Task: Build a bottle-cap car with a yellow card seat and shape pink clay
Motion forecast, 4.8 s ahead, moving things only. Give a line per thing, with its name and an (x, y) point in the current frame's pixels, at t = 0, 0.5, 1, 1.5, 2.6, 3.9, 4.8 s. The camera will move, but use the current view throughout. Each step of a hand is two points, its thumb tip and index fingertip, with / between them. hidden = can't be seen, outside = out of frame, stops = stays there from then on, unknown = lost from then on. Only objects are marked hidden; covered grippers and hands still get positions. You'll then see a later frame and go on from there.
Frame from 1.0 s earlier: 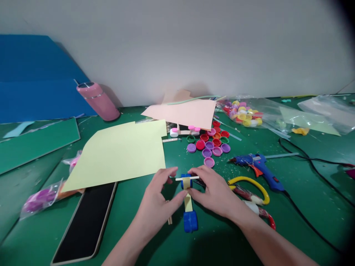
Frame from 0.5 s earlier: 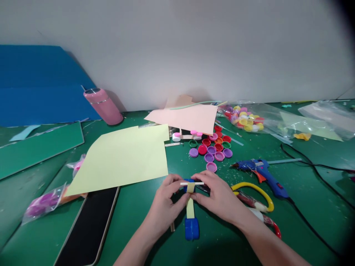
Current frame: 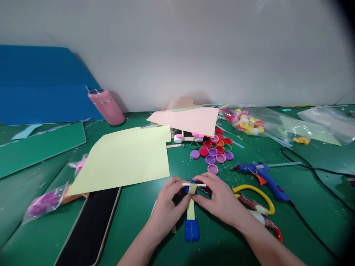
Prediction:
left hand: (188, 194)/(194, 187) (188, 196)/(192, 181) (188, 195)/(188, 177) (189, 194)/(189, 177) (189, 192)/(186, 175) (189, 187)/(195, 182) (188, 192)/(188, 178)
right hand: (194, 195)/(191, 181) (193, 197)/(191, 177) (193, 191)/(191, 179) (195, 188)/(192, 177) (197, 189)/(191, 187) (194, 193)/(191, 184) (205, 215)/(195, 207)

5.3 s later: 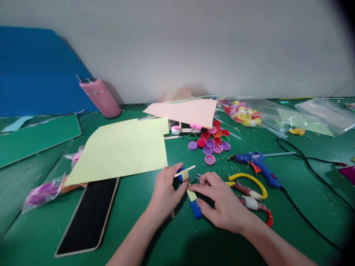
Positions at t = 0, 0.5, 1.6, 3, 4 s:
blue bottle-cap car with yellow strip and stick handlebar: (191, 195) (191, 194) (191, 200) (200, 208) (189, 202)
scissors with red and yellow handles: (240, 191) (240, 191) (240, 191) (251, 188) (242, 189)
left hand: (185, 180)/(184, 166) (186, 179)/(184, 164) (186, 186)/(186, 166) (186, 196)/(185, 195) (195, 184)/(200, 186)
right hand: (200, 202)/(188, 191) (203, 206)/(194, 200) (204, 216)/(195, 210) (253, 205)/(246, 183) (249, 207)/(229, 190)

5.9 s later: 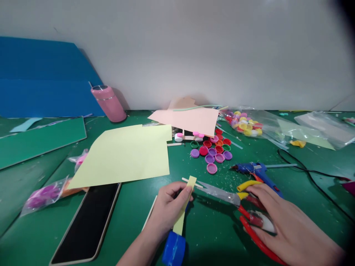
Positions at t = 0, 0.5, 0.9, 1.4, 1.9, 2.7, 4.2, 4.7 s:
blue bottle-cap car with yellow strip and stick handlebar: (180, 222) (179, 226) (180, 228) (181, 231) stops
scissors with red and yellow handles: (240, 202) (236, 203) (235, 203) (232, 203) (231, 202) (230, 201) (242, 193) (242, 197)
left hand: (192, 187)/(194, 199) (191, 189)/(193, 203) (192, 192)/(194, 204) (195, 195)/(196, 211) (196, 196)/(194, 210) (197, 196)/(197, 207) (196, 193)/(197, 205) (193, 196)/(199, 200)
right hand: (248, 218)/(244, 192) (245, 218)/(240, 194) (246, 219)/(238, 193) (246, 218)/(235, 193) (245, 217)/(234, 193) (243, 215)/(232, 194) (243, 205)/(241, 189) (242, 209)/(241, 192)

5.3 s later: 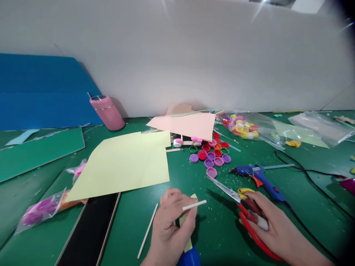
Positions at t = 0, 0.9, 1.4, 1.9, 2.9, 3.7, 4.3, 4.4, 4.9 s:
blue bottle-cap car with yellow strip and stick handlebar: (188, 240) (184, 229) (181, 230) (180, 237) (180, 240) (201, 226) (198, 222) (197, 221) (197, 219)
scissors with red and yellow handles: (242, 203) (229, 194) (238, 201) stops
left hand: (194, 209)/(203, 207) (180, 193)/(190, 195) (177, 192)/(187, 193) unknown
right hand: (245, 215)/(242, 198) (237, 207)/(235, 189) (194, 201)/(194, 198) (198, 207)/(196, 206) (207, 218)/(202, 221) unknown

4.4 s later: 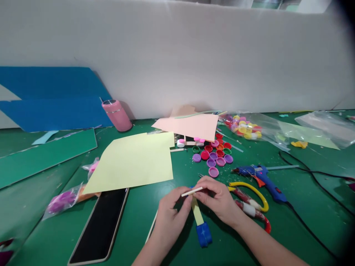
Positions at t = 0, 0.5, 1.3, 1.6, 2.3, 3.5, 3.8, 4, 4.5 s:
large yellow card sheet: (136, 161) (136, 161) (136, 161) (136, 161) (136, 161) (137, 161) (137, 161) (136, 162) (132, 167)
left hand: (192, 197)/(196, 195) (190, 198)/(196, 196) (192, 199)/(199, 195) (188, 200)/(193, 189) (158, 195)/(157, 195) (158, 179)/(157, 184) (157, 178)/(158, 184) (157, 179)/(159, 181) (150, 189)/(154, 185)
right hand: (195, 194)/(191, 194) (195, 194)/(190, 195) (197, 195)/(192, 195) (205, 190)/(198, 187) (226, 183)/(219, 183) (223, 182)/(217, 179) (215, 173)/(208, 171) (198, 162)/(190, 158) (173, 148)/(169, 143)

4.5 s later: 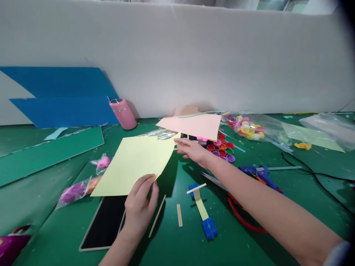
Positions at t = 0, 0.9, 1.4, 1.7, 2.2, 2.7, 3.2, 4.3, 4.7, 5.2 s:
scissors with red and yellow handles: (233, 196) (233, 196) (236, 193) (237, 193) (229, 177) (209, 162) (210, 161) (204, 159) stops
large yellow card sheet: (138, 163) (147, 172) (147, 169) (148, 168) (153, 170) (159, 156) (163, 156) (166, 160) (169, 159) (169, 159)
left hand: (155, 184)/(158, 180) (151, 142)/(147, 153) (154, 144)/(149, 153) (156, 143)/(149, 152) (159, 139)/(149, 151) (162, 129)/(155, 139) (163, 128)/(156, 139) (168, 134)/(164, 147) stops
right hand: (177, 146)/(173, 141) (168, 148)/(159, 151) (255, 204)/(243, 186) (257, 213)/(246, 191) (227, 191)/(227, 173) (206, 178)/(207, 166) (208, 179)/(208, 161) (202, 173)/(201, 157) (203, 170)/(201, 159) (204, 169)/(204, 164)

